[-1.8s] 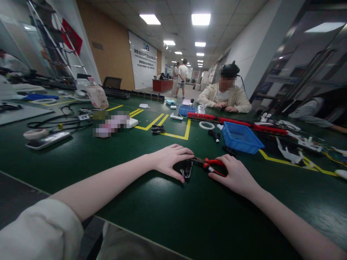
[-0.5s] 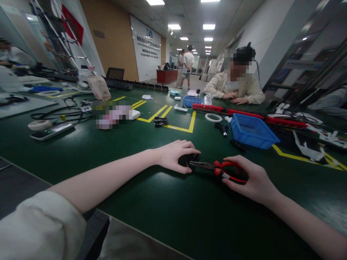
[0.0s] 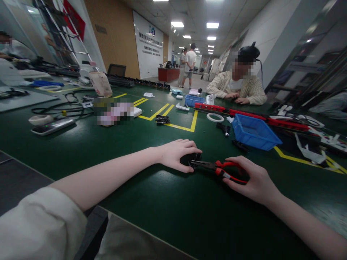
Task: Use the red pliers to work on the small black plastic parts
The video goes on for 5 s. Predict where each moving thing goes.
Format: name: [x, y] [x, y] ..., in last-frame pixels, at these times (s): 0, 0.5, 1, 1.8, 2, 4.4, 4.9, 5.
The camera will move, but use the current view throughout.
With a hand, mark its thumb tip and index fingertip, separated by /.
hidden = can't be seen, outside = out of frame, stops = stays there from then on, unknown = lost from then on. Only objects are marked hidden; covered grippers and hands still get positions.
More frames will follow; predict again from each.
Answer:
right hand: [226, 178]/[225, 162] [225, 179]/[226, 163] [223, 180]/[224, 163] [222, 182]/[224, 168] [221, 182]/[224, 167] [220, 184]/[223, 168] stops

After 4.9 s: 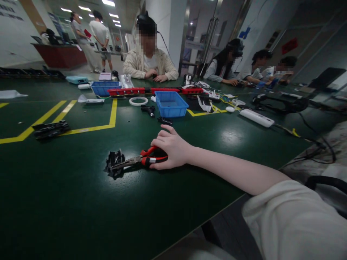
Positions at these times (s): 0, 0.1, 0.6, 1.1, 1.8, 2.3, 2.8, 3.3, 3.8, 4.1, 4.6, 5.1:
red-handled needle-nose pliers: [145, 157] [144, 157] [144, 157] [146, 157] [149, 151] [148, 155] stops
right hand: [151, 170]/[153, 151] [151, 169]/[153, 150] [150, 169]/[151, 148] [151, 168]/[151, 149] [154, 160]/[154, 144] [154, 163]/[152, 147] [154, 163]/[153, 148] [154, 162]/[152, 148] [155, 162]/[152, 147] [154, 162]/[152, 147] [154, 161]/[150, 146] [155, 163]/[152, 148]

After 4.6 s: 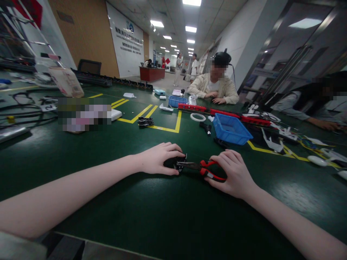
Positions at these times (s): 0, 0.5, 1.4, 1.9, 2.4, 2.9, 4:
black plastic part with metal springs: [179, 163] [179, 163] [172, 167] [173, 163] [173, 163] [173, 168] [174, 163]
left hand: [178, 175]/[186, 158] [178, 175]/[186, 155] [173, 177]/[165, 160] [178, 170]/[170, 162] [179, 171]/[173, 164] [174, 175]/[174, 169] [180, 172]/[175, 162]

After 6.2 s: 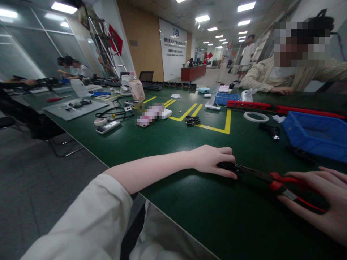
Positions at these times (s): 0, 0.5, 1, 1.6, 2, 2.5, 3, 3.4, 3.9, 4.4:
red-handled needle-nose pliers: hidden [283, 172] [279, 176] [273, 177] [274, 175] [275, 178] [269, 179] [267, 179] [267, 180] [270, 181]
black plastic part with metal springs: [230, 168] [231, 169] [229, 169] [227, 168] [228, 169] [226, 167] [222, 164] stops
left hand: [235, 180]/[231, 167] [234, 182]/[232, 168] [234, 181]/[233, 167] [232, 180]/[233, 167] [232, 179]/[234, 166] [233, 178]/[225, 164] [231, 174]/[219, 162] [230, 176]/[220, 162] [232, 179]/[221, 164] [232, 179]/[224, 163]

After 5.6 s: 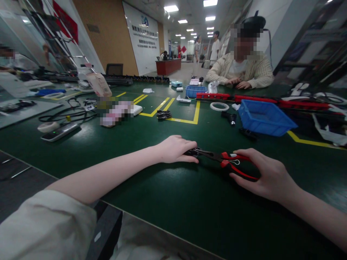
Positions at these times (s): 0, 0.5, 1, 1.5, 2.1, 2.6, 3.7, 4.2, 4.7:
red-handled needle-nose pliers: [226, 160] [227, 159] [229, 156] [229, 157] [227, 158] [224, 160] [226, 161] [227, 159] [235, 154]
left hand: [198, 163]/[193, 152] [198, 162]/[194, 151] [197, 160]/[198, 146] [196, 159]/[190, 150] [197, 159]/[189, 151] [197, 166]/[188, 153] [195, 166]/[194, 151] [174, 122]/[173, 121] [163, 119]/[163, 121]

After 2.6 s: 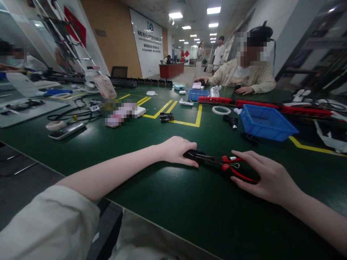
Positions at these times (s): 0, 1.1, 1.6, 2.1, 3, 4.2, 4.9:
red-handled needle-nose pliers: [226, 163] [227, 164] [228, 162] [236, 157] [251, 148] [247, 148] [247, 134]
left hand: [198, 168]/[190, 155] [197, 168]/[196, 153] [177, 124]/[176, 123] [166, 122]/[166, 123] [164, 125]/[165, 121] [164, 129]/[160, 124] [169, 130]/[173, 120]

